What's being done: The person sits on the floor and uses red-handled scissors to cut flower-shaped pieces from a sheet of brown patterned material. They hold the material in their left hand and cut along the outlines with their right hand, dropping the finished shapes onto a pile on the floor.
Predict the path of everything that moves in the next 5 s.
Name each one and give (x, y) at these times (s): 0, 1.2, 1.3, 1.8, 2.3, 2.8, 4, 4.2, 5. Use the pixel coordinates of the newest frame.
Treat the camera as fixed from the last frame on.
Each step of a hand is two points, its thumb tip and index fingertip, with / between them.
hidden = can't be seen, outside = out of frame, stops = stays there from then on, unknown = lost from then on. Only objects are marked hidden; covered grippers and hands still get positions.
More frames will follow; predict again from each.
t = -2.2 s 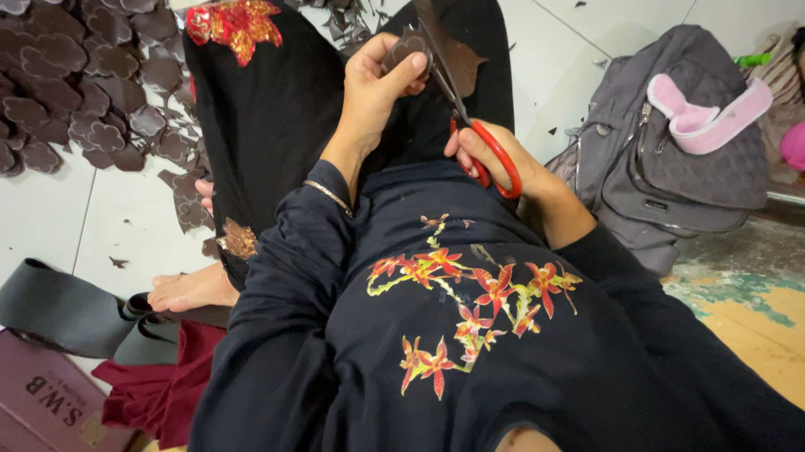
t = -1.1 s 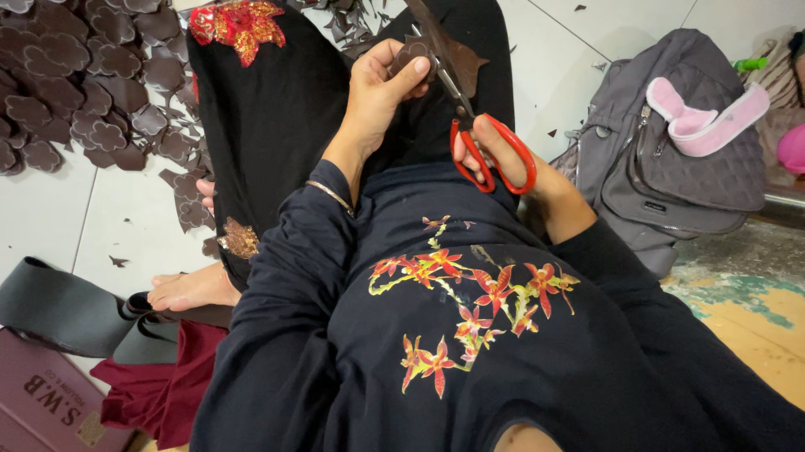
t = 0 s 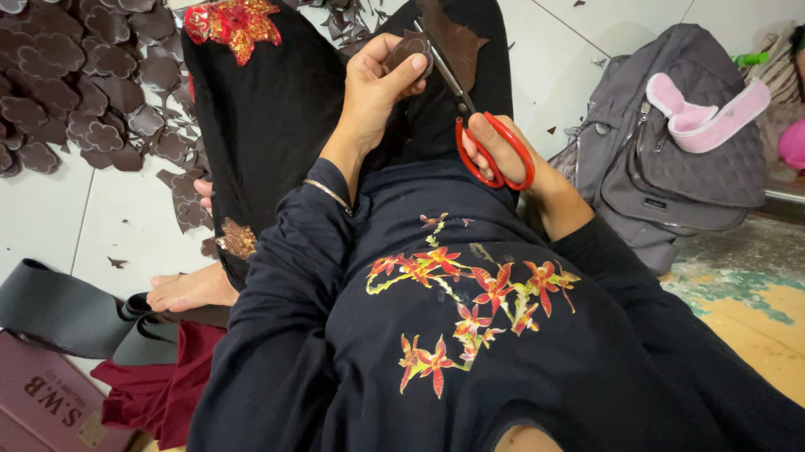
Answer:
red-handled scissors: (465, 108) (465, 113) (467, 112) (472, 111) (476, 115) (475, 114) (486, 104) (486, 111) (482, 114)
brown sheet with flower outlines: (455, 43) (445, 43) (446, 43) (444, 39) (355, 31) stops
brown flower cutout: (410, 54) (419, 68) (420, 67) (414, 66) (421, 58) (424, 62) (426, 64) (431, 77) (429, 81)
left hand: (423, 53)/(419, 51) (432, 67)/(421, 71) (432, 68)/(422, 70) (426, 69)/(419, 68) (431, 71)/(430, 67) (433, 75)/(430, 73) (434, 77)/(434, 73) (433, 80)/(435, 85) (433, 82)/(437, 86)
right hand: (478, 116)/(477, 156) (478, 123)/(471, 155) (478, 125)/(474, 155) (480, 126)/(486, 153) (485, 130)/(468, 147) (478, 129)/(475, 148) (490, 123)/(478, 137) (486, 135)/(478, 139) (484, 142)/(476, 145)

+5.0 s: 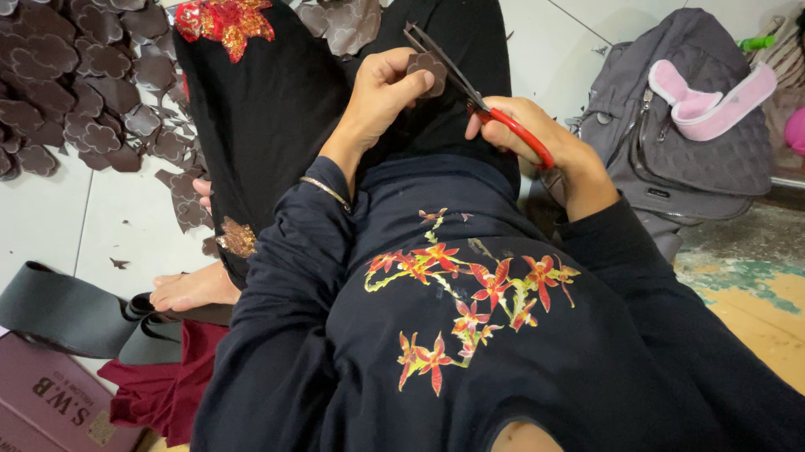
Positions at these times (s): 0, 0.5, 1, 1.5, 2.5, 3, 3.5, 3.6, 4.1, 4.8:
brown flower cutout: (426, 73) (429, 75) (428, 76) (427, 76) (426, 77) (427, 67) (419, 57) (421, 57) stops
left hand: (431, 74)/(435, 78) (434, 78)/(435, 84) (433, 79)/(435, 83) (431, 78)/(437, 81) (430, 79)/(437, 83) (432, 71)/(433, 76) (424, 57)/(420, 52) (425, 58)/(424, 52) (426, 62)/(425, 59) (428, 64)/(427, 60)
right hand: (484, 134)/(475, 137) (490, 122)/(468, 138) (484, 128)/(469, 139) (492, 129)/(481, 143) (505, 129)/(481, 150) (485, 124)/(478, 145) (481, 125)/(470, 133) (478, 130)/(475, 125) (475, 131)/(470, 126) (476, 122)/(484, 135)

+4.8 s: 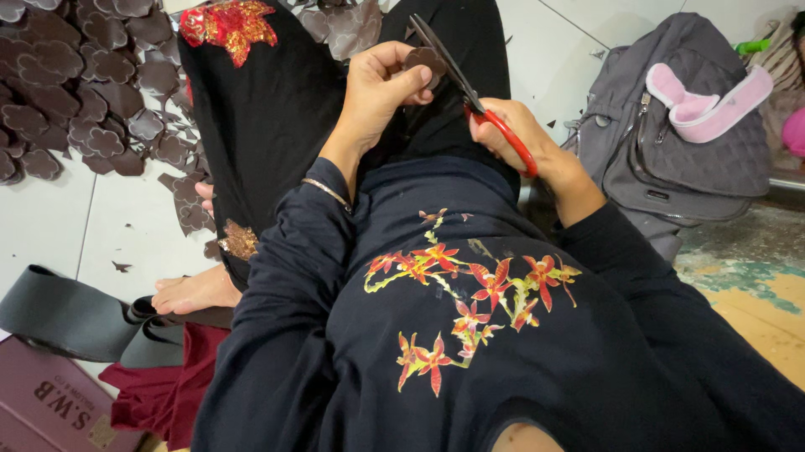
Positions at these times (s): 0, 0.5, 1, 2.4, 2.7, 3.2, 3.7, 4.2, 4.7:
red-handled scissors: (474, 104) (499, 78) (492, 79) (530, 20) (506, 38) (500, 31) (529, 19) (540, 59) (487, 120)
brown sheet with flower outlines: (352, 29) (352, 29) (352, 29) (462, 43) (441, 51) (458, 59) (467, 35) (457, 14) (447, 12)
left hand: (428, 68)/(427, 65) outside outside (427, 81)/(411, 58) (428, 70)/(430, 73) (438, 79)/(447, 73) (429, 70)/(439, 43) (420, 44)/(413, 9) (413, 38)/(410, 9)
right hand: (475, 125)/(484, 138) (504, 78)/(482, 115) (489, 71)/(476, 110) (478, 71)/(477, 50) (461, 80)/(469, 43) (487, 62)/(499, 28) (493, 37)/(513, 2) (514, 84)/(517, 67) (490, 139)/(483, 156)

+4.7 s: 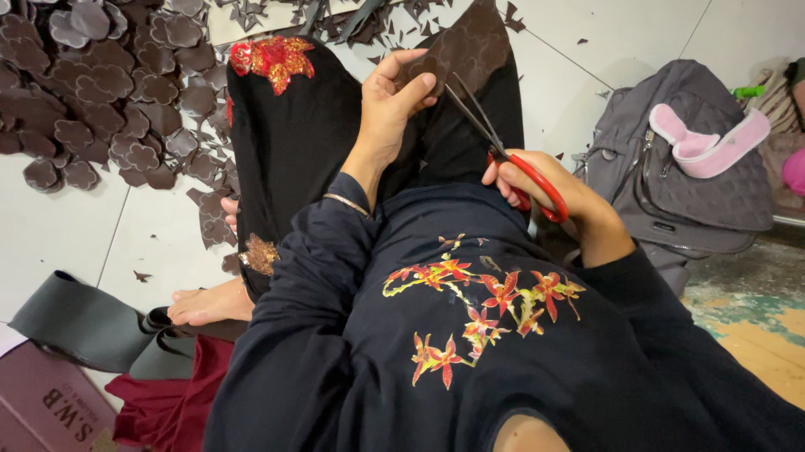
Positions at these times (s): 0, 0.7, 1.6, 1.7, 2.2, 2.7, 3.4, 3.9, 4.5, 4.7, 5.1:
red-handled scissors: (498, 151) (498, 144) (497, 151) (498, 153) (561, 84) (565, 63) (500, 140) (500, 155) (512, 159) (508, 158) (516, 159)
brown sheet with flower outlines: (465, 53) (476, 53) (461, 51) (461, 50) (473, 80) (470, 58) (413, 56) (437, 76) (446, 82) (446, 83) (456, 86)
left hand: (432, 75)/(430, 50) (436, 79)/(435, 59) (428, 94)/(440, 57) (425, 93)/(438, 59) (423, 100)/(443, 80) (439, 136)/(459, 78) (433, 84)/(425, 61) (465, 109)/(459, 99) (476, 119)/(471, 106) (475, 120)/(473, 111) (477, 126)/(405, 19)
right hand: (502, 168)/(494, 185) (500, 159)/(492, 177) (494, 172)/(489, 178) (497, 178)/(491, 179) (524, 114)/(524, 106) (504, 85)/(502, 65) (492, 178)/(482, 159) (525, 209)/(480, 178) (542, 216)/(496, 192) (551, 219)/(487, 192) (558, 217)/(500, 190)

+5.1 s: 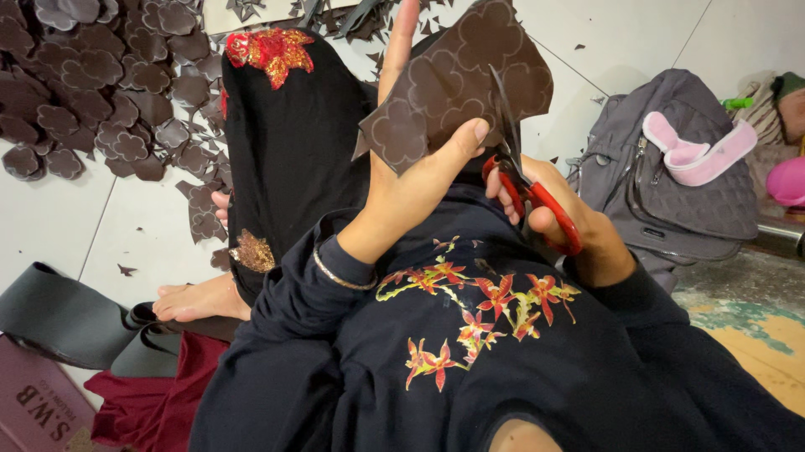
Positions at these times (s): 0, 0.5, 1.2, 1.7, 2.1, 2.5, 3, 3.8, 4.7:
red-handled scissors: (513, 161) (517, 166) (515, 171) (516, 172) (518, 164) (546, 184) (550, 177) (539, 181) (547, 181)
brown sheet with flower outlines: (458, 85) (463, 88) (468, 96) (472, 94) (481, 69) (419, 40) (467, 61) (494, 89) (518, 84)
brown flower cutout: hidden hidden hidden hidden (472, 116) (419, 90) (445, 116) (461, 140) (476, 137)
left hand: (478, 126)/(409, 16) (479, 131)/(421, 26) (478, 142)/(424, 20) (479, 141)/(436, 31) (461, 104)/(457, 81) (410, 69)/(406, 55) (441, 88)/(445, 85) (462, 119)/(475, 90) (473, 132)/(466, 51)
right hand: (554, 220)/(495, 192) (554, 222)/(503, 195) (546, 225)/(501, 198) (542, 221)/(508, 202) (540, 208)/(499, 196) (585, 226)/(525, 212) (586, 217)/(537, 203) (580, 226)/(540, 211) (600, 222)/(533, 211)

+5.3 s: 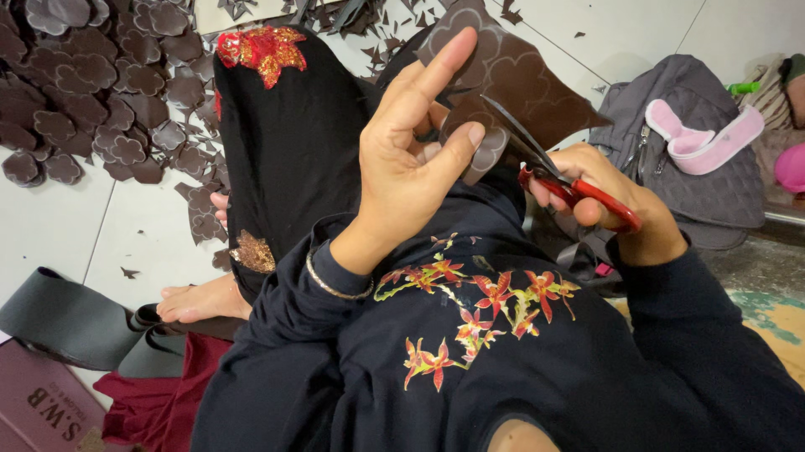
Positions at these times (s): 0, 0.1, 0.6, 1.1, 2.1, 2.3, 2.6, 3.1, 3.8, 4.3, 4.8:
red-handled scissors: (552, 176) (554, 176) (549, 173) (554, 173) (562, 170) (557, 173) (553, 169) (538, 168) (539, 128) (484, 55) (486, 40)
brown sheet with flower outlines: (516, 80) (517, 80) (515, 77) (517, 79) (512, 89) (508, 92) (507, 87) (499, 74) (374, 17) outside outside
brown flower cutout: (478, 141) (479, 140) (484, 144) (485, 146) (470, 158) (467, 160) (461, 150) (448, 148) (446, 82) (446, 82) (423, 47)
left hand: (478, 133)/(460, 54) (479, 133)/(461, 51) (483, 142)/(474, 51) (484, 146)/(478, 54) (467, 155)/(505, 75) (468, 154)/(505, 73) (463, 149)/(505, 64) (451, 140)/(505, 62) (444, 84)/(428, 7) (440, 65)/(436, 49) (439, 40)/(438, 37)
right hand: (599, 216)/(553, 202) (601, 215)/(554, 201) (601, 216)/(539, 201) (602, 210)/(555, 199) (612, 208)/(575, 197) (606, 212)/(566, 201) (589, 209)/(564, 200) (569, 202)/(547, 201) (544, 163)/(538, 166) (451, 92)/(467, 83) (467, 60)/(457, 69)

